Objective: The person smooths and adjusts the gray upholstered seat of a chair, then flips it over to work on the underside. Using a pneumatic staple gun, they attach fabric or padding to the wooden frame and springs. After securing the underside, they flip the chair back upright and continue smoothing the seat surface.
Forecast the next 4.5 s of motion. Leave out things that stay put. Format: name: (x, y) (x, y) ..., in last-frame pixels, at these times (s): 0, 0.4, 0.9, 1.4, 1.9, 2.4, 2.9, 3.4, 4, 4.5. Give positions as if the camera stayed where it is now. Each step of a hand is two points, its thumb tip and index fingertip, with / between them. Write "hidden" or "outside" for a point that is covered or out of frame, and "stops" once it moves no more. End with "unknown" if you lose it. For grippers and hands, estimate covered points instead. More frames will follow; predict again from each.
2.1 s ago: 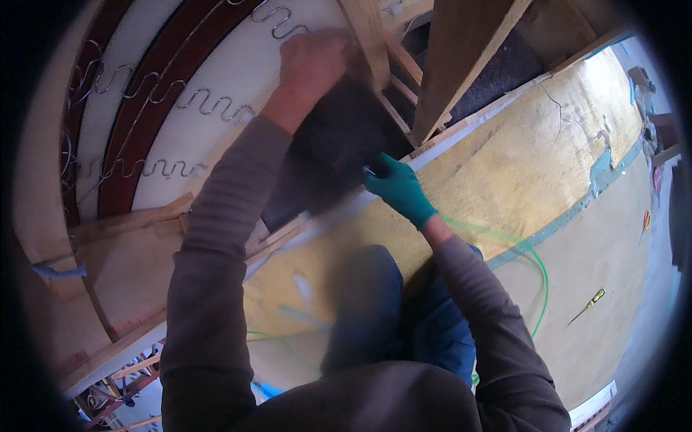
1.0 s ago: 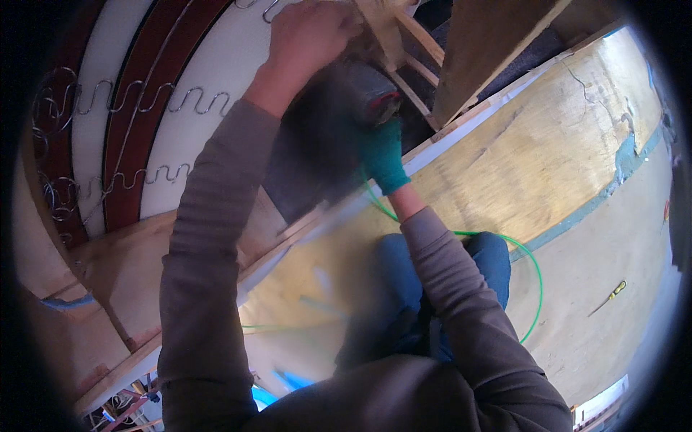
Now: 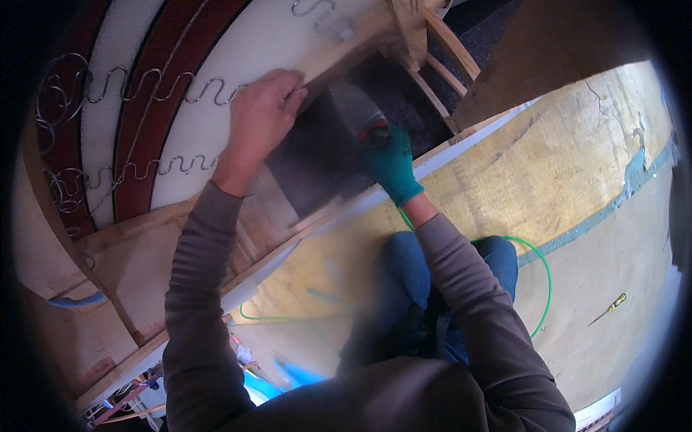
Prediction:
pneumatic staple gun: (363, 117) (345, 136) (608, 194) (603, 183) (606, 188) (608, 189) (608, 184) (597, 165) (595, 168) hidden
black fabric flap: (322, 84) (323, 79) outside (469, 4) (458, 11) (462, 17) (475, 13) (472, 11) (474, 9) outside
left hand: (301, 91)/(297, 87) (298, 91)/(295, 87) (512, 153)/(506, 147) (432, 23)/(413, 10) (412, 17)/(406, 10) (409, 30)/(406, 18) (417, 37)/(413, 22) (415, 38)/(413, 25) (424, 35)/(405, 32) (431, 32)/(430, 28)
right hand: (357, 144)/(366, 127) (355, 146)/(347, 129) (603, 209)/(604, 200) (603, 204)/(606, 202) (607, 207)/(607, 208) (609, 206)/(610, 209) (609, 206)/(613, 205) (593, 190)/(594, 164) (589, 193)/(595, 166) (488, 30)/(468, 18)

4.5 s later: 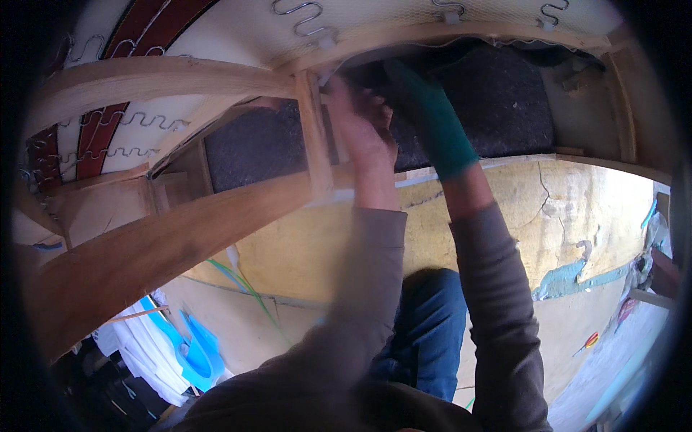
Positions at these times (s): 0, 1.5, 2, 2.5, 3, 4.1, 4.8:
pneumatic staple gun: hidden (474, 264) (485, 264) (495, 263) (503, 262) (406, 130) (386, 107)
black fabric flap: (411, 65) (422, 70) (419, 72) (407, 62) (409, 52) (375, 47) (372, 48)
left hand: (339, 84)/(347, 77) (346, 59)/(373, 53) (391, 71)/(356, 55) (334, 56)/(346, 53) (328, 64)/(344, 55) (328, 44)/(310, 63) (330, 44)/(306, 60)
right hand: (397, 96)/(388, 76) (425, 82)/(427, 63) (422, 83)/(417, 68) (410, 66)/(405, 45) (495, 267)/(506, 256) (391, 154)/(394, 116) (382, 130)/(382, 102)

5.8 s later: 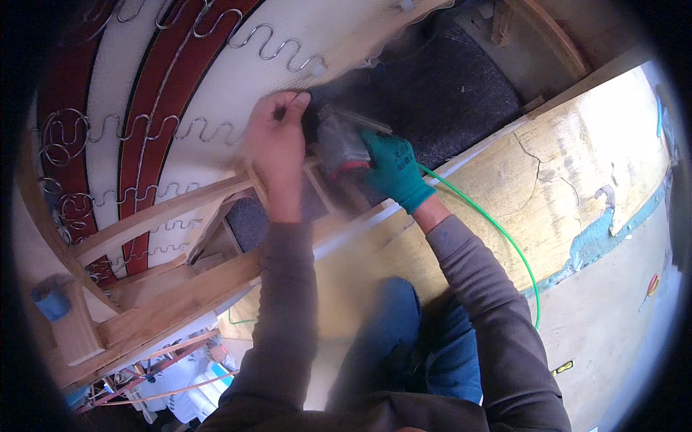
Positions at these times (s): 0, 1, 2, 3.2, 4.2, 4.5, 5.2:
pneumatic staple gun: (349, 141) (353, 150) (435, 166) (423, 173) stops
black fabric flap: (344, 86) (338, 95) (323, 109) (320, 130) (310, 138) stops
left hand: (304, 97)/(296, 99) (302, 105)/(296, 103) (279, 161)/(287, 141) (297, 173)/(302, 165) (282, 170)/(293, 153) (287, 174)/(297, 155) (290, 177)/(295, 165)
right hand: (356, 166)/(357, 128) (374, 177)/(370, 138) (434, 185)/(431, 160) (321, 158)/(309, 149) (299, 168)/(295, 161) (296, 171)/(294, 159) (302, 171)/(295, 166)

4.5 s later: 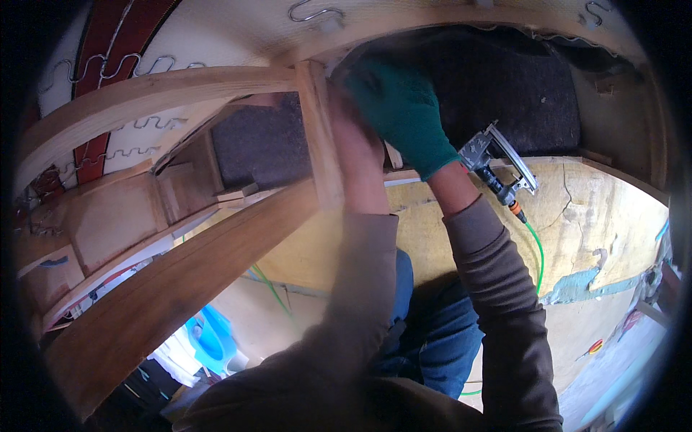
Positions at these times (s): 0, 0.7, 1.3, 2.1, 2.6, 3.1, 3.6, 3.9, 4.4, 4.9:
black fabric flap: (373, 56) (364, 59) (370, 59) (378, 52) (379, 50) (383, 52) (390, 54) (379, 53) (357, 63) (363, 59)
left hand: (327, 91)/(347, 73) (326, 95)/(332, 84) (329, 81)/(345, 63) (346, 76)/(361, 61) (349, 71)/(363, 58) (352, 73)/(364, 58) (346, 86)/(369, 68) (355, 93)/(365, 69) (319, 93)/(337, 65) (285, 52)/(336, 41)
right hand: (351, 93)/(352, 78) (351, 95)/(344, 85) (353, 92)/(351, 83) (361, 81)/(363, 75) (365, 80)/(373, 78) (374, 79)/(382, 78) (374, 98)/(375, 94) (367, 88)/(361, 75) (339, 65)/(334, 59) (484, 176)/(492, 152)

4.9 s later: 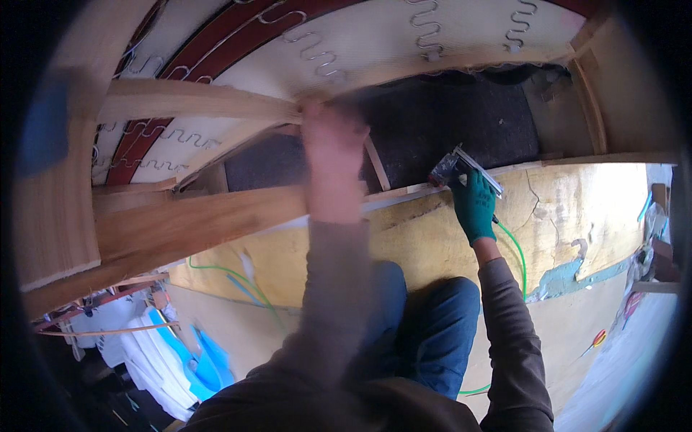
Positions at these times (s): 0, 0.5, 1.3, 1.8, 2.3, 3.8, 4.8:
pneumatic staple gun: (463, 173) (468, 170) (364, 139) (358, 136) (450, 184) (501, 110) (547, 113)
black fabric flap: (357, 104) (352, 97) (342, 99) (367, 96) (408, 94) (495, 56) (506, 63)
left hand: (306, 97)/(338, 91) (287, 93)/(323, 98) (279, 99)/(315, 101) (285, 95)/(315, 95) (491, 86)/(495, 63) (486, 49)/(476, 45) (490, 55)/(481, 50)
right hand: (457, 190)/(461, 169) (472, 192)/(471, 179) (360, 162)/(351, 137) (357, 152)/(349, 134) (433, 195)/(438, 182) (458, 125)/(483, 115) (515, 110)/(517, 102)

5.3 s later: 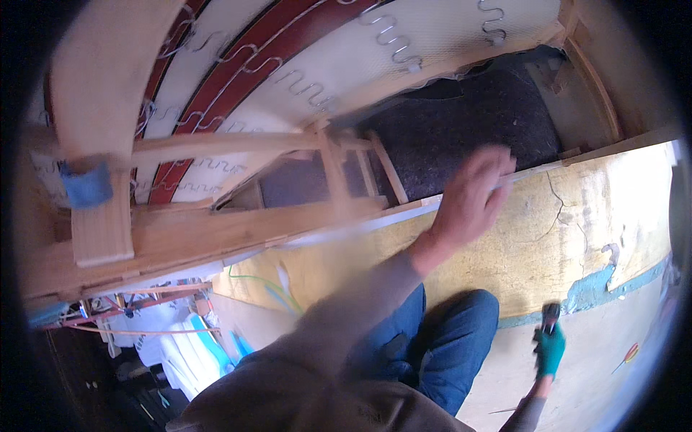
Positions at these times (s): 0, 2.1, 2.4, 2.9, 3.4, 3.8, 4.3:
pneumatic staple gun: (549, 319) outside outside outside outside outside outside
left hand: (505, 184)/(505, 167) (147, 189)/(145, 164) (202, 276)/(199, 249) (190, 400)/(196, 394) (83, 291)/(73, 280) (95, 291)/(92, 285) unknown
right hand: (539, 329)/(540, 331) outside outside outside outside outside outside

